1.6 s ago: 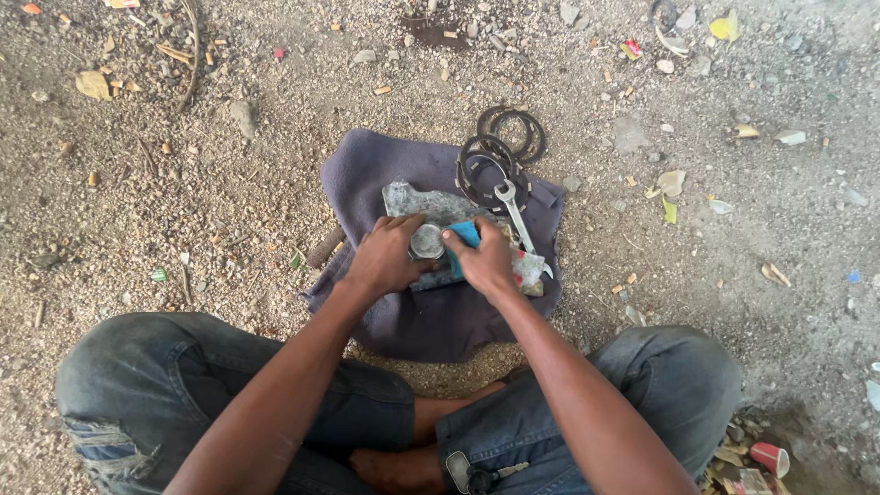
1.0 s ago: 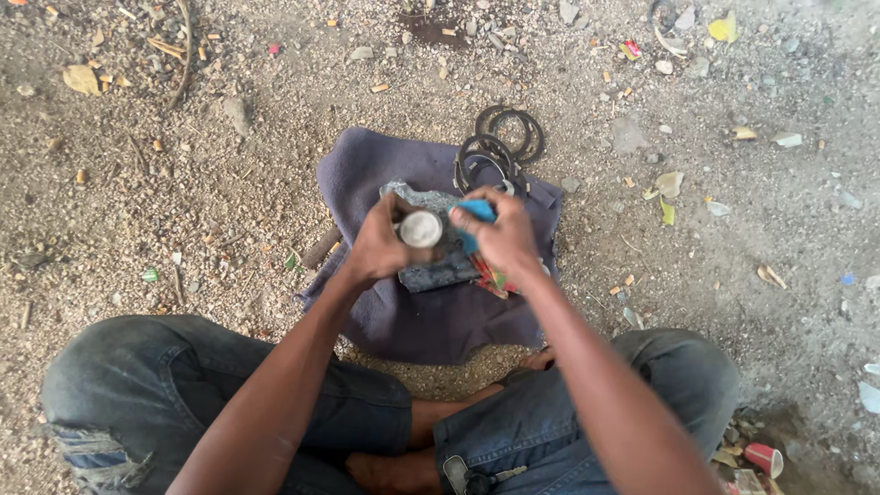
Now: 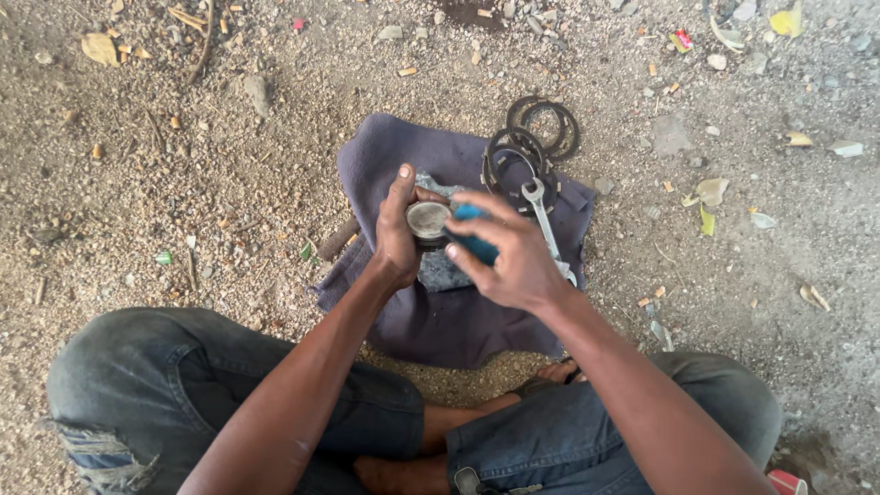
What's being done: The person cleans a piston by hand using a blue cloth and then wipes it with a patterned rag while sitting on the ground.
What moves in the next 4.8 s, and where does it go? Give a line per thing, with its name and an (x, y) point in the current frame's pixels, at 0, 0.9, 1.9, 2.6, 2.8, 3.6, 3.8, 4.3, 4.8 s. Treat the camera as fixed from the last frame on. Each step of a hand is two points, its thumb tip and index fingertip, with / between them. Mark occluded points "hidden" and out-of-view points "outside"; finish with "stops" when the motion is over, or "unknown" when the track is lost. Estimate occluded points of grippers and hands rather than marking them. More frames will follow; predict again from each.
blue abrasive cloth: (473, 234) (460, 210) (458, 212) (467, 218) (467, 219) (463, 225) (463, 224) (472, 214) (467, 216)
left hand: (400, 172)/(440, 204) (388, 173)/(428, 186) (384, 170)/(430, 190) (390, 171)/(429, 184) stops

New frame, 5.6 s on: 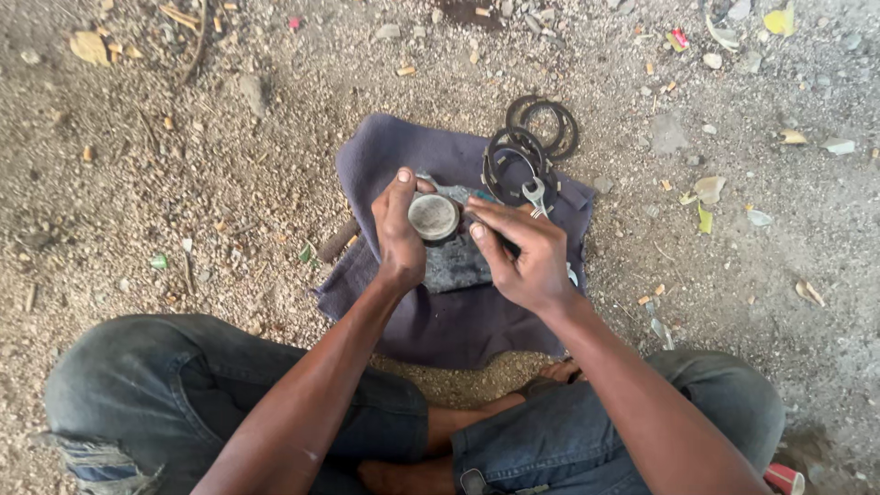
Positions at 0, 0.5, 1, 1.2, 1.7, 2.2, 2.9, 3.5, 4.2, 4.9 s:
metal piston: (433, 219) (437, 231) (445, 217) (438, 220) (443, 224) (444, 214) (451, 220) (434, 223) (448, 234) (470, 255)
left hand: (400, 172)/(431, 191) (389, 166)/(452, 202) (428, 178)/(454, 208) (412, 182)/(443, 205) (428, 199)/(435, 210) (424, 183)/(421, 177) (434, 182)/(439, 181) (414, 170)/(433, 191) (439, 187)/(466, 200) (457, 207)/(476, 209)
right hand: (476, 225)/(473, 206) (468, 233)/(457, 206) (459, 232)/(462, 201) (440, 243)/(457, 201) (452, 230)/(457, 187) (464, 212)/(462, 184) (466, 198)/(458, 173) (452, 233)/(449, 191) (455, 203)/(461, 208) (470, 189)/(461, 163)

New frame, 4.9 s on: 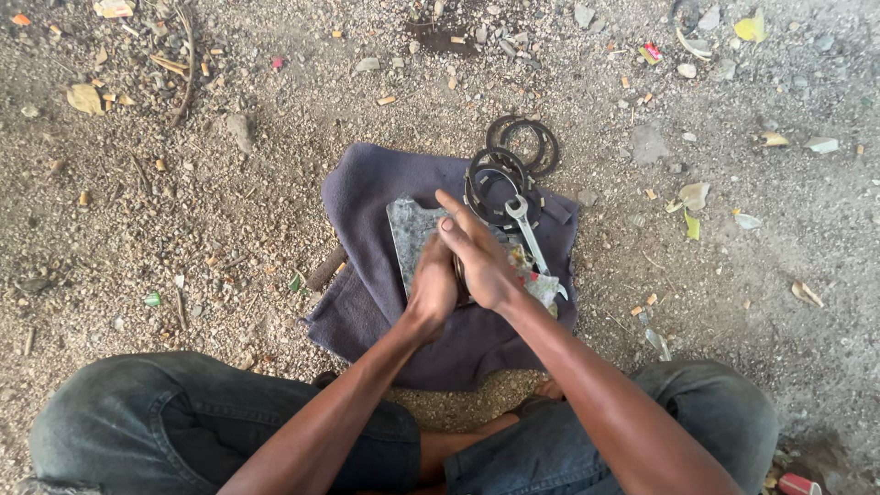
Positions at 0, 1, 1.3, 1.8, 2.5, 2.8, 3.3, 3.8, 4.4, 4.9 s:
metal piston: (458, 279) (452, 259) (461, 269) (467, 276) (475, 290) (459, 286) (482, 294) (481, 296) (463, 278) (474, 279)
blue abrasive cloth: hidden (461, 292) (477, 295) (483, 300) (489, 293) (479, 297) (492, 290) (492, 290) (483, 306) (494, 278)
left hand: (441, 233)/(461, 233) (431, 220)/(460, 233) (445, 231)/(486, 243) (456, 241)/(492, 256) (462, 241)/(493, 252) (455, 238)/(489, 236) (465, 263)/(491, 274) (462, 257)/(494, 273) (459, 235)/(492, 239) (454, 243)/(483, 249)
right hand: (445, 217)/(441, 190) (463, 207)/(441, 197) (480, 193)/(481, 231) (479, 199)/(490, 239) (482, 204)/(484, 240) (473, 216)/(488, 246) (486, 205)/(496, 236) (492, 208)/(501, 239) (477, 231)/(496, 255) (491, 198)/(507, 230)

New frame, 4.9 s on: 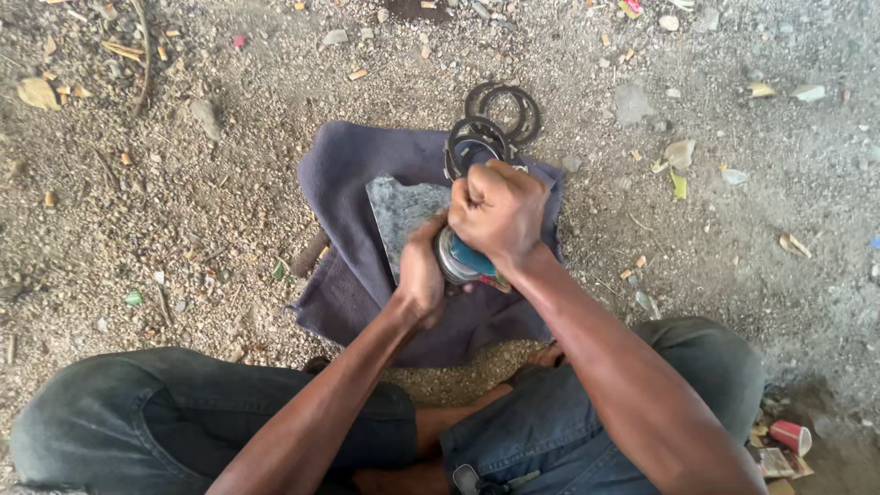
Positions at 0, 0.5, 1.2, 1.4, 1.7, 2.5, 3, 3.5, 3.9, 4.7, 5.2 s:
metal piston: (455, 260) (463, 266) (456, 267) (461, 270) (461, 270) (462, 271) (415, 238) (410, 230) (405, 227) (415, 227) (414, 225)
blue abrasive cloth: (472, 257) (476, 262) (470, 264) (469, 268) (460, 303) (468, 264) (470, 204) (462, 210) (468, 208) (453, 222) (446, 217)
left hand: (433, 224)/(463, 229) (436, 228)/(469, 236) (433, 217)/(469, 229) (446, 219)/(468, 235) (466, 251)/(467, 237) (445, 224)/(469, 243) (390, 186)/(428, 218) (385, 183)/(425, 212) (390, 192)/(429, 199) (396, 189)/(425, 199) (397, 193)/(417, 201)
right hand: (464, 174)/(483, 207) (462, 177)/(477, 210) (454, 189)/(470, 213) (459, 193)/(477, 222) (448, 189)/(475, 218) (467, 189)/(469, 214) (480, 162)/(476, 197) (461, 194)/(462, 186) (462, 197)/(458, 182) (433, 213)/(434, 207) (427, 208)/(432, 203)

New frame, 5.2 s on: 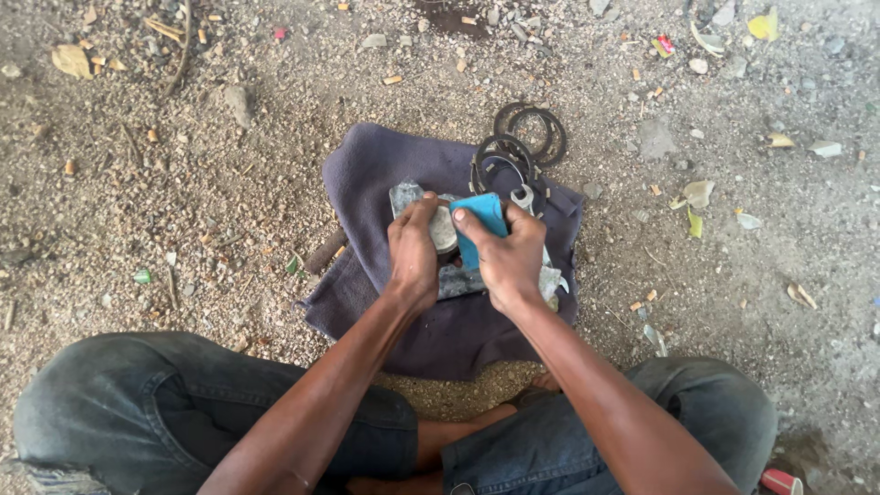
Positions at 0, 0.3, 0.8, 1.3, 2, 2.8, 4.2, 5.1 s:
blue abrasive cloth: (477, 227) (485, 222) (483, 232) (481, 241) (479, 238) (476, 250) stops
right hand: (459, 216)/(464, 211) (467, 211)/(470, 206) (465, 222)/(469, 215) (459, 234)/(463, 224) (458, 231)/(463, 221) (457, 245)/(461, 232) (460, 233)/(468, 226) (456, 235)/(459, 225)

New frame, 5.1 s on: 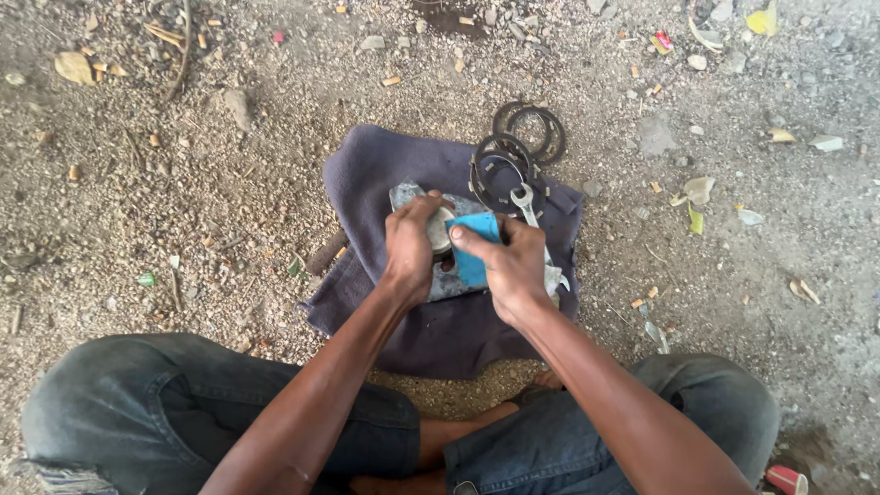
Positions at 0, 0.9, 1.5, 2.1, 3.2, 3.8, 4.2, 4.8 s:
blue abrasive cloth: (473, 245) (481, 228) (474, 239) (519, 200) (469, 237) (468, 240) (467, 243) (458, 247)
left hand: (432, 191)/(450, 204) (435, 194)/(452, 205) (435, 193)/(451, 209) (445, 207)/(466, 203) (415, 182)/(447, 205) (437, 210)/(455, 212) stops
right hand: (454, 233)/(457, 223) (463, 213)/(468, 211) (457, 229)/(461, 219) (515, 193)/(530, 151) (452, 248)/(453, 231) (452, 255)/(450, 248) (460, 254)/(453, 250) (464, 252)/(451, 251)

